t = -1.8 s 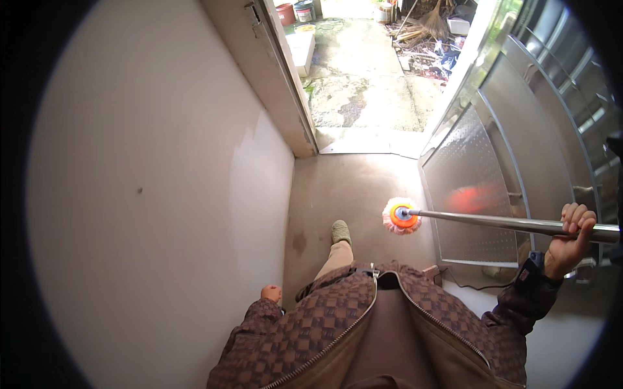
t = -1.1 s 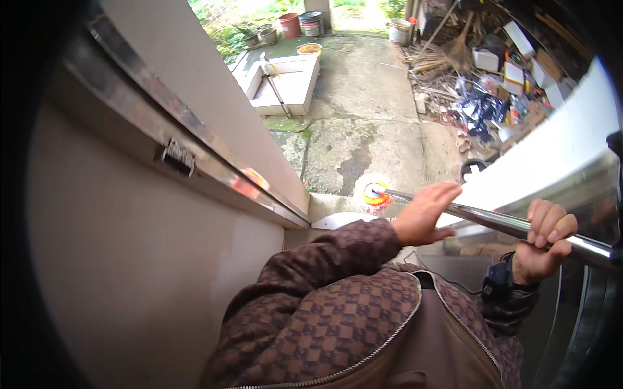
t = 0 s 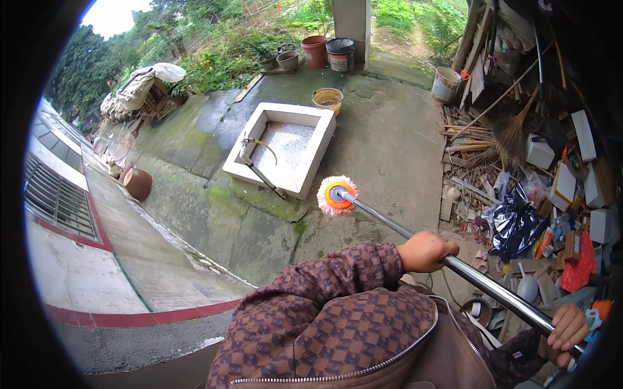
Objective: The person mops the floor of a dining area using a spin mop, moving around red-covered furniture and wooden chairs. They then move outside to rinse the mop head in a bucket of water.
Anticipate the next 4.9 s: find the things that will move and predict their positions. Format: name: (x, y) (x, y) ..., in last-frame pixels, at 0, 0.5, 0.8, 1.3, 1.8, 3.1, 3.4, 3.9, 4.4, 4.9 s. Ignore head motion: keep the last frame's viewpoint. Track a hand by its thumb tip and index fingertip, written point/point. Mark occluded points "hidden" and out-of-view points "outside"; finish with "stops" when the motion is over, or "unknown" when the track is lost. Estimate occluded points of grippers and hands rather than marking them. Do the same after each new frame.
spin mop with orange head and steel handle: (458, 265) (431, 95) (383, 52) (372, 47) (376, 42) (369, 37) (377, 51) (396, 86) (404, 90) (400, 61)
left hand: (444, 261)/(451, 254) (424, 103)/(426, 97) (377, 71)/(378, 67) (367, 68)/(367, 66) (371, 65)/(368, 64) (370, 60)/(366, 60) (374, 74)/(373, 73) (388, 93)/(387, 94) (397, 89)/(396, 90) (383, 83)/(381, 85)
right hand: (554, 366)/(563, 347) (578, 144)/(578, 136) (444, 45)/(446, 41) (396, 25)/(398, 25) (399, 17)/(400, 16) (399, 3)/(401, 3) (428, 13)/(429, 17) (492, 78)/(491, 81) (510, 106)/(509, 106) (456, 36)/(461, 38)

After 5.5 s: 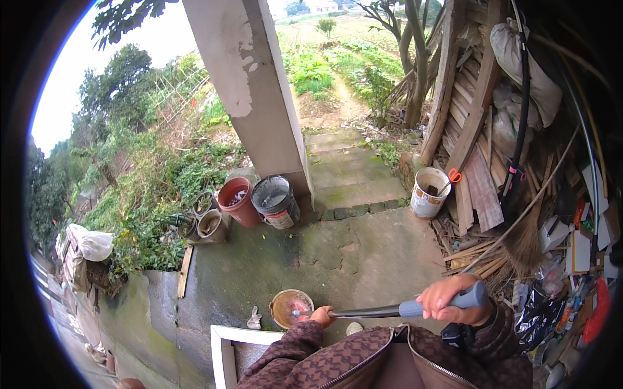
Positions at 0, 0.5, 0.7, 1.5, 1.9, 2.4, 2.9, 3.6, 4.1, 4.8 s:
spin mop with orange head and steel handle: (375, 312) (418, 304) (424, 301) (395, 303) (396, 317) (432, 310) (423, 311) (393, 313) (428, 317) (423, 310)
left hand: (338, 317)/(333, 316) (367, 315)/(360, 312) (377, 314)/(371, 310) (355, 315)/(353, 311) (350, 321)/(348, 317) (385, 321)/(379, 319) (375, 321)/(373, 317) (350, 318)/(349, 314) (377, 327)/(374, 320) (369, 316)/(365, 315)
right hand: (439, 320)/(441, 307) (543, 274)/(541, 264) (561, 255)/(556, 248) (500, 273)/(500, 266) (487, 314)/(489, 304) (555, 277)/(551, 271) (549, 278)/(545, 272) (485, 311)/(485, 301) (551, 291)/(547, 283) (542, 287)/(542, 271)

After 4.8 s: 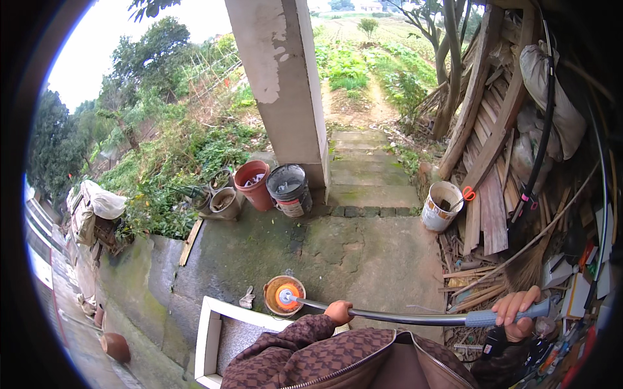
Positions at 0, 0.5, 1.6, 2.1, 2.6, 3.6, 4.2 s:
spin mop with orange head and steel handle: (401, 318) (369, 318) (379, 311) (358, 307) (379, 307) (299, 250) (256, 214)
left hand: (353, 314)/(350, 312) (332, 316)/(327, 314) (364, 315)/(359, 312) (342, 311)/(339, 307) (361, 311)/(357, 309) (307, 269)/(298, 261) outside
right hand: (520, 321)/(525, 304) (439, 333)/(441, 322) (552, 297)/(555, 284) (477, 305)/(485, 291) (537, 295)/(540, 285) (312, 196)/(301, 173) (249, 241)/(253, 241)

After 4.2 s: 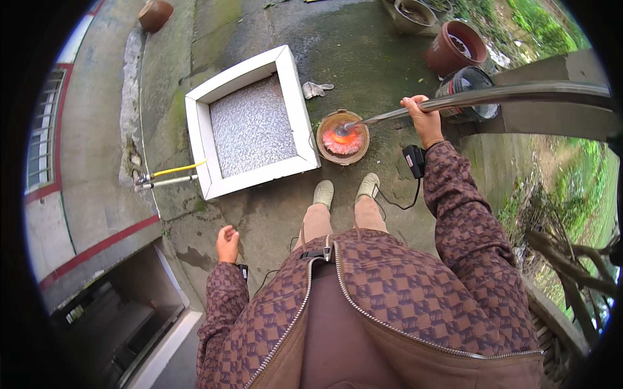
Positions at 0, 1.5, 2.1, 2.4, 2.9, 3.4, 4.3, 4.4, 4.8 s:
spin mop with orange head and steel handle: (448, 101) (396, 89) (398, 105) (412, 117) (424, 134) (431, 134) (422, 130) (411, 125) (427, 114)
left hand: (236, 234)/(231, 226) (275, 248)/(273, 246) (329, 174)/(323, 168) (324, 143)/(324, 149) (325, 144)/(339, 135) (326, 135)/(336, 128) (325, 134)/(336, 128) (315, 133)/(327, 123) (347, 141)/(337, 140)
right hand: (404, 100)/(406, 104) (432, 51)/(430, 63) (566, 43)/(556, 60) unknown

